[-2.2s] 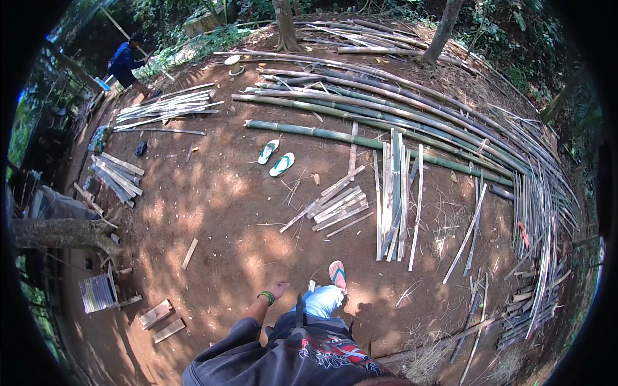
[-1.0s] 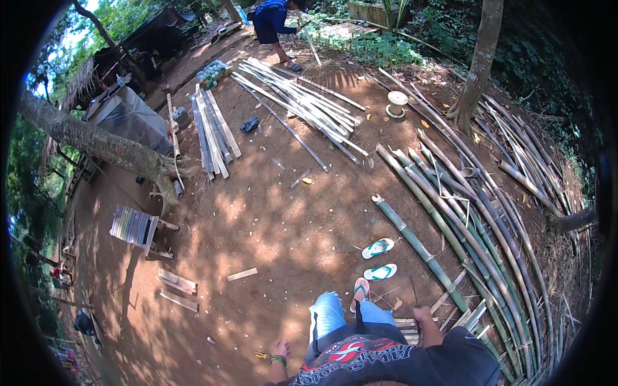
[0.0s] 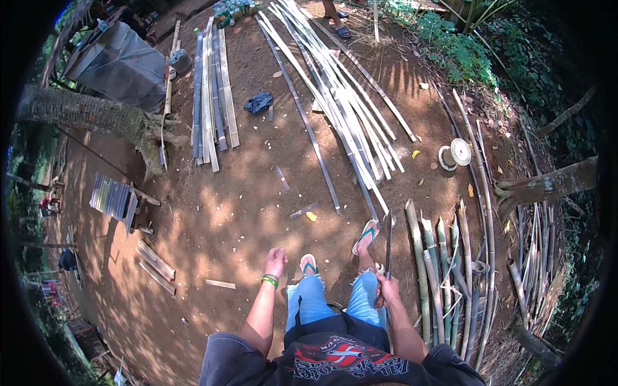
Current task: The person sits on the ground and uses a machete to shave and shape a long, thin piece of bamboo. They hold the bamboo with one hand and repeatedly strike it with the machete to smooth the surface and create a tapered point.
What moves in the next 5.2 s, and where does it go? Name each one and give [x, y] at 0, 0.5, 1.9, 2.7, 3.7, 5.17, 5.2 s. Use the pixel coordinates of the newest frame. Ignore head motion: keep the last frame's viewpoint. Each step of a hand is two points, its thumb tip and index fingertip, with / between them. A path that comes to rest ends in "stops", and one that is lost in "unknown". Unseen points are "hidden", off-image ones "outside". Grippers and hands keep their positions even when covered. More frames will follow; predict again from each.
machete: [388, 252] [378, 206] [390, 196] [379, 154] [332, 109] [304, 96] [304, 93]
long thin bamboo strip: [308, 124] [308, 124] [283, 103] [312, 114] [306, 134] [293, 140] [292, 138]
left hand: [282, 249]/[283, 249] [336, 229]/[331, 231] [315, 197]/[308, 198] [364, 231]/[363, 229] [366, 348]/[335, 289] [359, 305]/[331, 327] [361, 308]/[325, 331]
right hand: [378, 275]/[379, 280] [372, 228]/[376, 232] [392, 228]/[397, 234] [399, 201]/[405, 206] [347, 202]/[359, 199] [327, 198]/[338, 192] [326, 198]/[337, 192]

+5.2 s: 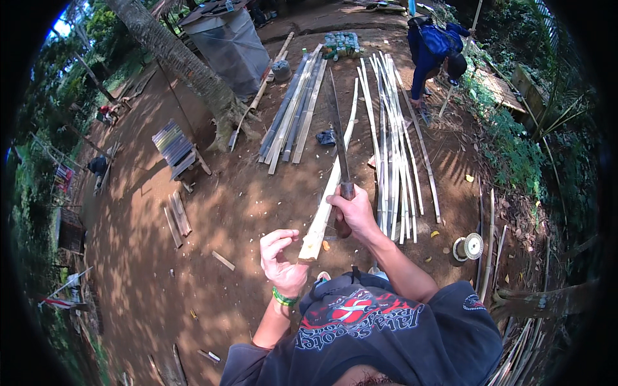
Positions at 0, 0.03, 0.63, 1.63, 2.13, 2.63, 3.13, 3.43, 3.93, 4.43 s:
machete: [340, 145] [340, 143] [330, 163] [275, 195] [296, 182] [309, 193] [322, 176] [316, 178] [331, 168] [324, 169]
long thin bamboo strip: [336, 174] [336, 172] [332, 170] [342, 156] [331, 149] [337, 153] [343, 155] [347, 153] [346, 144] [338, 136]
left hand: [315, 247]/[296, 240] [314, 247]/[292, 239] [315, 242]/[299, 234] [311, 230]/[297, 228] [303, 223]/[292, 222] [304, 219]/[292, 217] [303, 213]/[290, 212] [306, 212]/[295, 211] [295, 208]/[285, 208] [293, 202]/[279, 197]
right hand: [330, 198]/[337, 199] [329, 198]/[336, 198] [365, 234]/[345, 243] [334, 245]/[338, 251] [339, 242]/[344, 256] [341, 233]/[347, 241] [352, 228]/[354, 240] [350, 235]/[351, 246] [354, 214]/[355, 224] [356, 216]/[350, 226]

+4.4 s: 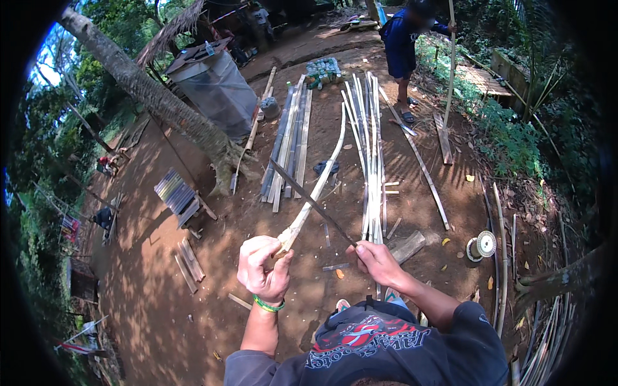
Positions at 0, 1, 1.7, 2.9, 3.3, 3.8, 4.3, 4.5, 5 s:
machete: [319, 207] [302, 210] [333, 191] [293, 198] [294, 178] [263, 188] [251, 201] [273, 210] [271, 198]
long thin bamboo strip: [323, 179] [320, 179] [323, 173] [287, 188] [291, 205] [260, 222] [244, 214] [234, 206] [226, 204]
left hand: [291, 248]/[277, 245] [279, 230]/[271, 230] [283, 229]/[276, 227] [216, 259]/[213, 256] [255, 284]/[237, 275] [251, 262]/[232, 260] [221, 261]/[215, 256] [208, 261]/[203, 253] [216, 229]/[204, 230]
right hand: [357, 247]/[353, 257] [339, 249]/[344, 258] [359, 221]/[366, 235] [320, 232]/[333, 240] [288, 206]/[295, 214] [257, 223]/[264, 229] [259, 235]/[267, 244] [285, 246]/[297, 254] [312, 241]/[321, 262]

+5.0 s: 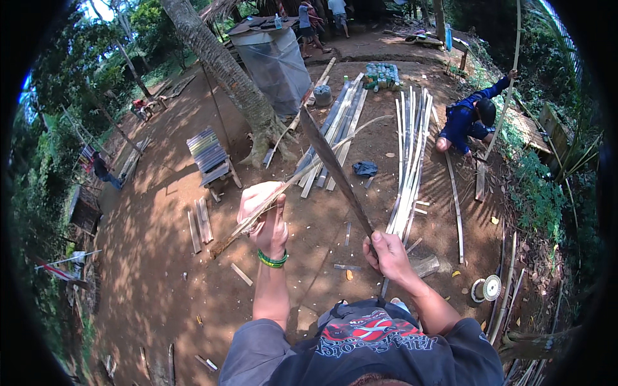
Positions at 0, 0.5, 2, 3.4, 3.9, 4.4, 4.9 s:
machete: [341, 179] [333, 178] [388, 170] [388, 179] [306, 218] [316, 222] [341, 244]
long thin bamboo strip: [304, 171] [375, 179] [395, 177] [361, 166] [338, 182] [316, 185] [319, 176]
left hand: [284, 194]/[271, 191] [355, 211]/[342, 202] [349, 228]/[336, 219] [310, 217]/[295, 214] [294, 234]/[274, 227] [283, 225]/[272, 223] [298, 207]/[282, 200]
right hand: [373, 232]/[370, 256] [388, 236]/[386, 253] [404, 207]/[403, 229] [397, 220]/[389, 240] [352, 248]/[360, 254] [384, 262]/[389, 261] [405, 275]/[413, 265]

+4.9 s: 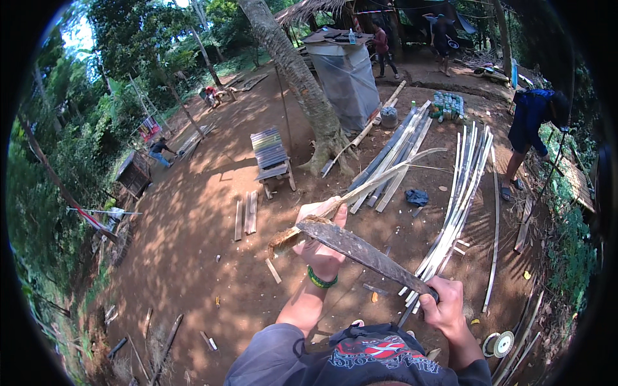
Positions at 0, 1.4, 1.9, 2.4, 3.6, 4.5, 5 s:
machete: [367, 256] [388, 223] [348, 224] [413, 188] [393, 186] [388, 200] [396, 198]
long thin bamboo strip: [359, 189] [389, 194] [389, 195] [401, 207] [394, 185] [405, 197] [410, 203]
left hand: [335, 212]/[323, 203] [359, 217]/[349, 214] [343, 228]/[336, 224] [360, 237]/[360, 231] [341, 226]/[333, 220] [339, 212]/[340, 220] [309, 264]/[325, 276]
right hand: [416, 297]/[427, 292] [424, 274]/[434, 279] [401, 271]/[409, 277] [428, 236]/[426, 251] [404, 221]/[403, 236] [406, 236]/[406, 250] [411, 234]/[413, 245]

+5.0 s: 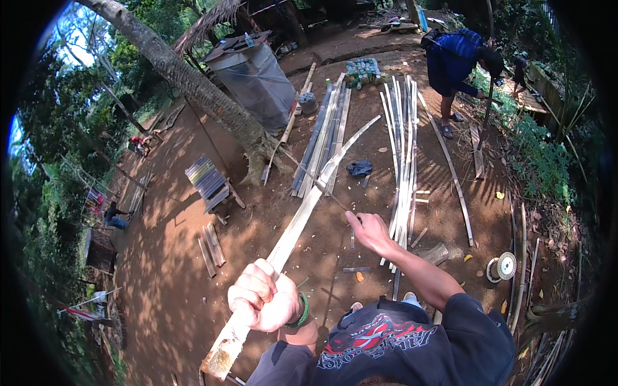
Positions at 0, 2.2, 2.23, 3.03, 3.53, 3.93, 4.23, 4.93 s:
machete: [321, 187] [279, 230] [270, 244] [310, 207] [263, 251] [278, 248] [320, 207] [344, 202]
long thin bamboo strip: [311, 200] [297, 205] [298, 205] [282, 217] [289, 230] [292, 227] [304, 230] [305, 215]
left hand: [232, 299]/[257, 302] [193, 286]/[224, 298] [191, 289]/[222, 301] [196, 297]/[226, 307] [211, 304]/[240, 313] [212, 302]/[239, 314] [220, 309]/[246, 318] [204, 313]/[232, 324]
right hand: [349, 215]/[357, 223] [315, 258]/[325, 262] [320, 253]/[329, 257] [334, 238]/[342, 251] [319, 274]/[331, 277] [325, 273]/[336, 273] [346, 242]/[354, 251] [360, 224]/[368, 233]

